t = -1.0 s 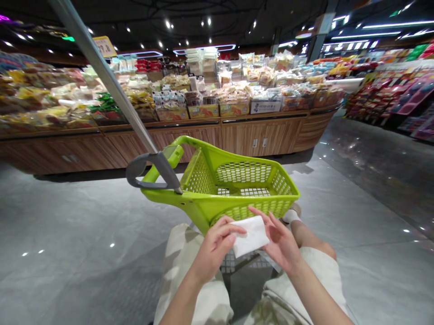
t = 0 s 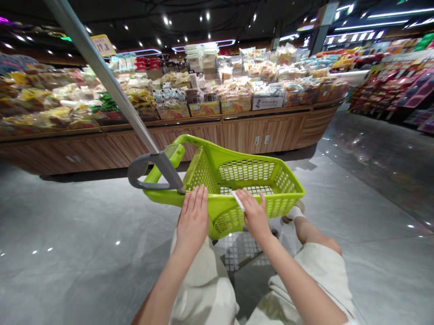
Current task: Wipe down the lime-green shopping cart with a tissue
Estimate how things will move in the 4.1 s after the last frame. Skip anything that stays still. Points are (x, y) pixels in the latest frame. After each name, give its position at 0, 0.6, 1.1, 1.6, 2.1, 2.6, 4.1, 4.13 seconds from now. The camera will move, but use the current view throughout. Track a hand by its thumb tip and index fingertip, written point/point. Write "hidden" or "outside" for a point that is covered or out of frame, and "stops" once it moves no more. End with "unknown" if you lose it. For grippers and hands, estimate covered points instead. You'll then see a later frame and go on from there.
white tissue: (239, 200) (219, 193) (220, 194) (257, 193) (254, 195) (220, 197) (226, 197) (231, 197)
left hand: (204, 209)/(207, 188) (212, 203)/(213, 182) (215, 202)/(213, 182) (214, 206)/(213, 183) stops
right hand: (250, 209)/(236, 192) (228, 201)/(216, 185) (232, 201)/(220, 184) (260, 205)/(252, 185) (262, 208)/(252, 188) (232, 207)/(218, 187) (237, 205)/(223, 187) (242, 205)/(228, 187)

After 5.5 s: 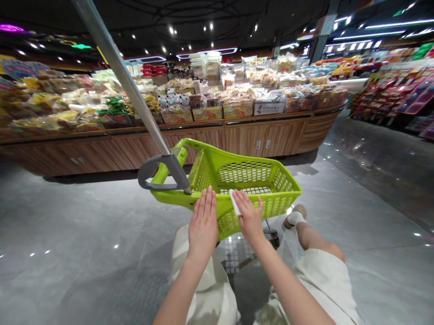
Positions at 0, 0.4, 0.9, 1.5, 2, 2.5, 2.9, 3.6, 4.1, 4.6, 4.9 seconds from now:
white tissue: (235, 201) (224, 201) (256, 201) (253, 202) (250, 202) (265, 205) (278, 201) (262, 203) (278, 200) (291, 200) (262, 204)
lime-green shopping cart: (233, 183) (234, 183) (233, 183) (231, 184) (231, 184) (227, 184) stops
left hand: (211, 215)/(216, 192) (214, 216)/(216, 192) (214, 219)/(214, 193) (212, 218)/(212, 193) (210, 216)/(210, 191) (257, 217)/(261, 194) (256, 216)/(260, 194) (254, 217)/(257, 195) (257, 217)/(257, 195) (262, 213)/(258, 195) (259, 213)/(257, 195)
right hand: (246, 212)/(233, 192) (236, 212)/(224, 191) (260, 212)/(250, 191) (260, 212)/(250, 191) (260, 213)/(247, 192) (276, 214)/(262, 194) (285, 212)/(276, 191) (272, 214)/(261, 193) (284, 213)/(275, 192) (295, 212)/(287, 191) (273, 215)/(258, 195)

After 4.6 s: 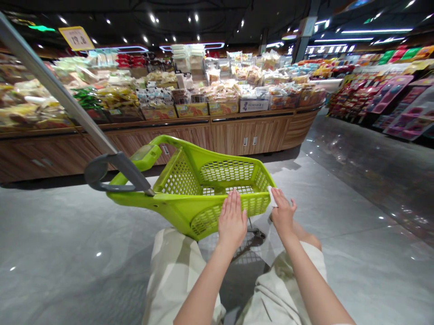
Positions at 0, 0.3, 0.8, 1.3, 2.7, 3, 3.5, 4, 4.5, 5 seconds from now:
white tissue: (272, 196) (243, 201) (242, 202) (264, 196) (242, 201) (273, 197) (261, 201) (243, 203) (241, 202) (252, 200)
right hand: (275, 208)/(268, 187) (254, 212)/(240, 193) (253, 211)/(241, 191) (268, 208)/(260, 187) (251, 211)/(237, 192) (277, 209)/(269, 189) (271, 212)/(259, 193) (253, 213)/(239, 195) (251, 213)/(240, 193) (260, 211)/(250, 191)

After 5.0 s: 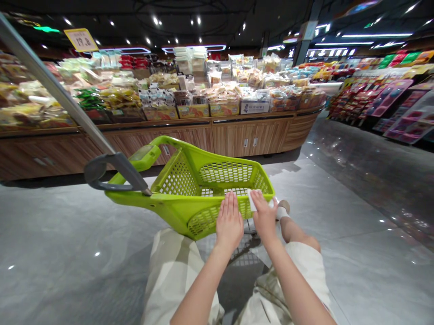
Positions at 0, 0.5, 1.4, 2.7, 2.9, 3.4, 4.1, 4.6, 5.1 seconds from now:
white tissue: (252, 200) (270, 198) (241, 204) (246, 204) (273, 200) (256, 203) (272, 200) (257, 202) (242, 204)
right hand: (260, 212)/(250, 192) (274, 211)/(266, 190) (251, 215)/(237, 195) (257, 215)/(244, 196) (276, 212)/(268, 192) (266, 215)/(255, 194) (276, 211)/(268, 191) (266, 214)/(255, 194) (252, 215)/(239, 195)

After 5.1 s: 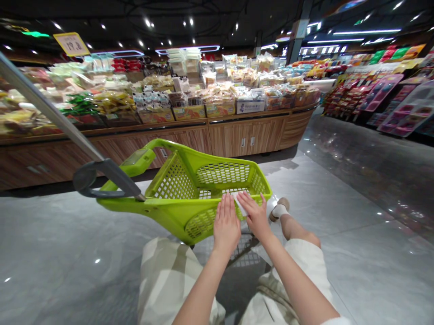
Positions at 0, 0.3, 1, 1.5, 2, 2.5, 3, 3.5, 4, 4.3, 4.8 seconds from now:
white tissue: (240, 204) (267, 198) (244, 199) (260, 198) (271, 199) (260, 200) (248, 202) (238, 204) (236, 205) (267, 200) (269, 214)
right hand: (251, 214)/(237, 195) (270, 211)/(263, 190) (253, 211)/(244, 192) (266, 210)/(257, 191) (273, 211)/(266, 192) (267, 212)/(256, 194) (259, 213)/(247, 195) (249, 214)/(235, 196) (246, 214)/(233, 196) (273, 211)/(261, 193) (279, 226)/(264, 207)

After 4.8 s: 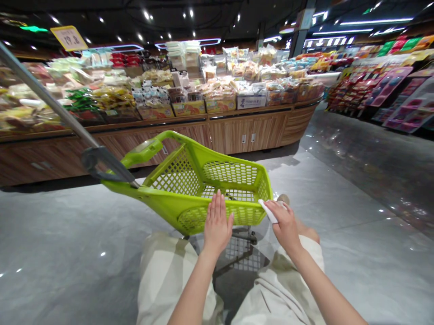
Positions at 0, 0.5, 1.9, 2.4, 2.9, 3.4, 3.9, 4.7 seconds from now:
white tissue: (268, 210) (224, 233) (244, 199) (236, 203) (231, 207) (224, 214) (222, 215) (252, 194)
lime-green shopping cart: (202, 181) (205, 177) (207, 172) stops
left hand: (230, 214)/(223, 195) (210, 212)/(212, 197) (218, 230)/(218, 207) (218, 233)/(218, 209) (218, 233)/(216, 208) (218, 234)/(216, 209) stops
right hand: (278, 222)/(263, 203) (236, 237)/(219, 226) (256, 209)/(239, 193) (253, 214)/(235, 198) (249, 216)/(231, 201) (240, 224)/(222, 207) (238, 226)/(219, 208) (261, 207)/(246, 189)

